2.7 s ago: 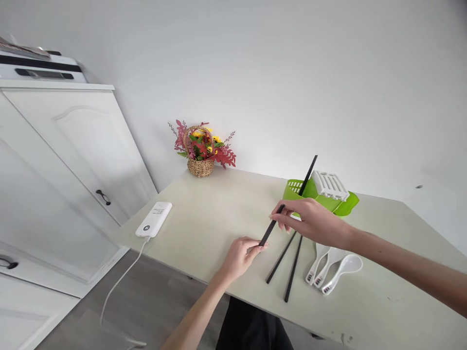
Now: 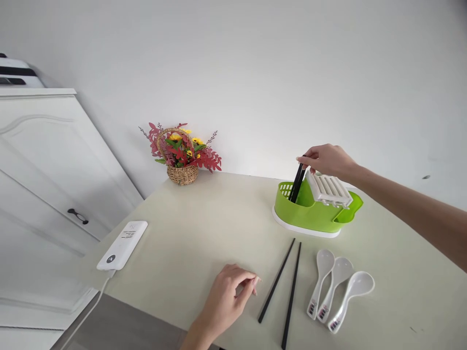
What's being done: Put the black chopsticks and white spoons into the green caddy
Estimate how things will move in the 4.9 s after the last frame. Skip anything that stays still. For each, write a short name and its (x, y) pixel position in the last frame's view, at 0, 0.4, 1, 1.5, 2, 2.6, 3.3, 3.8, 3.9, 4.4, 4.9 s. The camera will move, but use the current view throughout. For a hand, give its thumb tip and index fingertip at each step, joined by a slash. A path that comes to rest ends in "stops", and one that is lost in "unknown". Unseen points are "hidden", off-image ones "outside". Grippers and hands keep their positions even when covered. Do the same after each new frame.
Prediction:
pair of black chopsticks: (285, 288) (285, 288) (285, 288) (281, 288) (265, 271) (243, 256) (243, 253) (251, 256) (252, 257) (254, 259) (316, 176)
left hand: (256, 278)/(261, 293) (256, 276)/(260, 289) (267, 298)/(257, 300) (261, 293)/(256, 300) (263, 290)/(260, 294) (244, 274)/(247, 291) (240, 275)/(250, 282) (246, 279)/(259, 284) (248, 279)/(259, 283) (250, 281)/(260, 283) (250, 283)/(256, 287)
right hand: (296, 160)/(303, 166) (306, 152)/(307, 147) (311, 247)/(306, 253) (305, 251)/(294, 251) (290, 249)/(289, 252) (239, 271)/(244, 266) (223, 254)/(232, 269) (233, 257)/(244, 264) (235, 261)/(246, 263) (243, 256)/(262, 265) (364, 128)/(380, 144)

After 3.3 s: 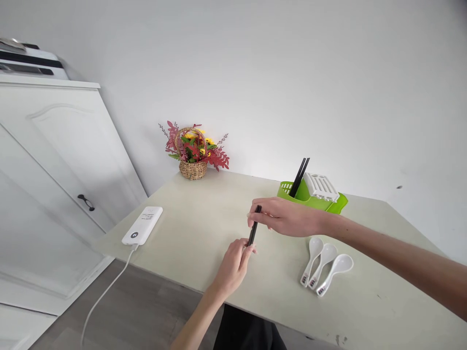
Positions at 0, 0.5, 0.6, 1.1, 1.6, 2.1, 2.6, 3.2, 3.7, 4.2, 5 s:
pair of black chopsticks: (254, 227) (260, 230) (261, 231) (262, 233) (314, 164) (297, 175) stops
left hand: (250, 246)/(257, 253) (255, 249)/(264, 255) (256, 249)/(264, 254) (257, 252)/(264, 254) (258, 253)/(261, 258) (257, 251)/(261, 258) stops
right hand: (247, 215)/(251, 230) (254, 218)/(258, 229) (256, 220)/(260, 227) (262, 216)/(274, 225) (343, 134)/(353, 145) (300, 156)/(308, 163) (297, 156)/(301, 155) (327, 194)/(324, 198) (359, 274)/(335, 244) (356, 275)/(345, 266) (368, 276)/(361, 277)

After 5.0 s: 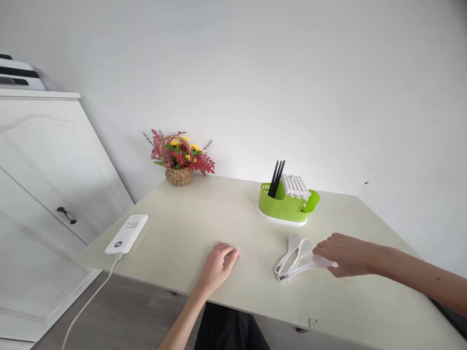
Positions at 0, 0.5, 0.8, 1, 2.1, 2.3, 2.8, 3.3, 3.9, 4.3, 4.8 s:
white spoon: (309, 265) (292, 249) (287, 245) (280, 232) (261, 183) stops
white spoon: (299, 257) (299, 257) (299, 257) (299, 257) (299, 257) (299, 257) (299, 257) (299, 257) (300, 262) (310, 207) (273, 175)
left hand: (239, 250)/(240, 262) (257, 251)/(266, 256) (266, 255)/(268, 276) (264, 243)/(269, 265) (245, 217)/(250, 230) (245, 217)/(249, 231) (244, 221)/(247, 233) (242, 248)/(243, 265) (242, 247)/(243, 262) (242, 248)/(243, 263) (242, 250)/(244, 268)
right hand: (335, 266)/(330, 268) (325, 249)/(323, 251) (303, 252)/(294, 249) (286, 233)/(281, 227) (258, 186)/(266, 187) (257, 187)/(263, 185) (275, 176)/(274, 178) (313, 239)/(311, 236) (310, 249)/(315, 259) (332, 195)/(332, 204) (283, 167)/(284, 170)

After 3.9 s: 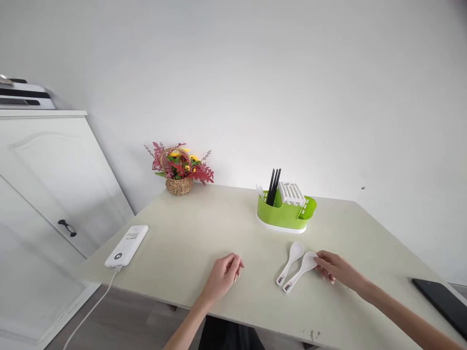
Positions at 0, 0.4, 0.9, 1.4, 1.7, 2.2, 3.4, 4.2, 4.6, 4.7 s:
white spoon: (301, 270) (306, 214) (270, 183) (262, 196) (262, 196) (263, 192) stops
white spoon: (290, 262) (290, 262) (290, 262) (290, 262) (290, 262) (290, 262) (291, 260) (283, 190) (274, 193) (273, 195)
right hand: (311, 257)/(317, 267) (325, 202)/(327, 210) (279, 175)/(280, 178) (267, 192)/(270, 196) (266, 194)/(266, 195) (263, 197)/(261, 189) (293, 247)/(297, 251) (296, 181)/(296, 182) (280, 188)/(281, 190) (278, 191)/(279, 194)

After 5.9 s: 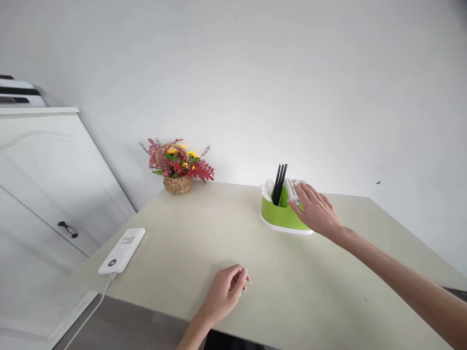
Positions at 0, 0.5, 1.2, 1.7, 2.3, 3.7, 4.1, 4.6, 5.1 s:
green utensil caddy: (290, 211) (333, 208) (352, 206) (352, 206) (352, 206) (352, 206) (352, 206) (353, 207) (319, 212)
left hand: (248, 271)/(248, 288) (248, 270)/(248, 286) (231, 267)/(229, 278) (224, 267)/(224, 278) (222, 268)/(223, 280) (221, 271)/(223, 283) (222, 271)/(224, 283) (223, 268)/(224, 282) (223, 267)/(225, 283)
right hand: (292, 201)/(293, 185) (341, 195)/(340, 185) (329, 275)/(325, 252) (322, 268)/(320, 247) (321, 266)/(321, 246) (321, 267)/(321, 248) (343, 247)/(351, 232) (363, 221)/(375, 215) unknown

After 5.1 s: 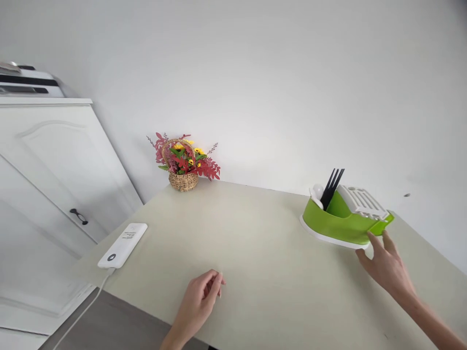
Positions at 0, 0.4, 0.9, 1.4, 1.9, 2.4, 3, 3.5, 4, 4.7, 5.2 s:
black chopstick: (331, 190) (331, 190) (331, 190) (331, 190) (257, 203) (198, 204) (175, 249) (175, 250) (176, 251) (181, 244) (181, 244)
black chopstick: (334, 190) (334, 190) (334, 190) (334, 190) (260, 203) (201, 203) (176, 249) (176, 250) (176, 252) (183, 245) (183, 245)
pair of black chopsticks: (328, 189) (328, 189) (328, 189) (328, 189) (254, 203) (196, 206) (174, 249) (175, 250) (175, 250) (180, 243) (180, 243)
white spoon: (318, 193) (318, 193) (318, 193) (318, 193) (318, 193) (318, 193) (318, 193) (318, 193) (318, 193) (278, 202) (252, 208)
green utensil caddy: (333, 223) (298, 225) (272, 235) stops
left hand: (222, 276)/(223, 292) (222, 278)/(222, 295) (217, 273)/(218, 289) (265, 180)/(253, 169) (266, 168)/(268, 183) (187, 170)/(183, 172) (197, 214)/(198, 221) (201, 220)/(200, 223) (203, 220)/(202, 220) (256, 221)/(256, 193) (259, 214)/(260, 203)

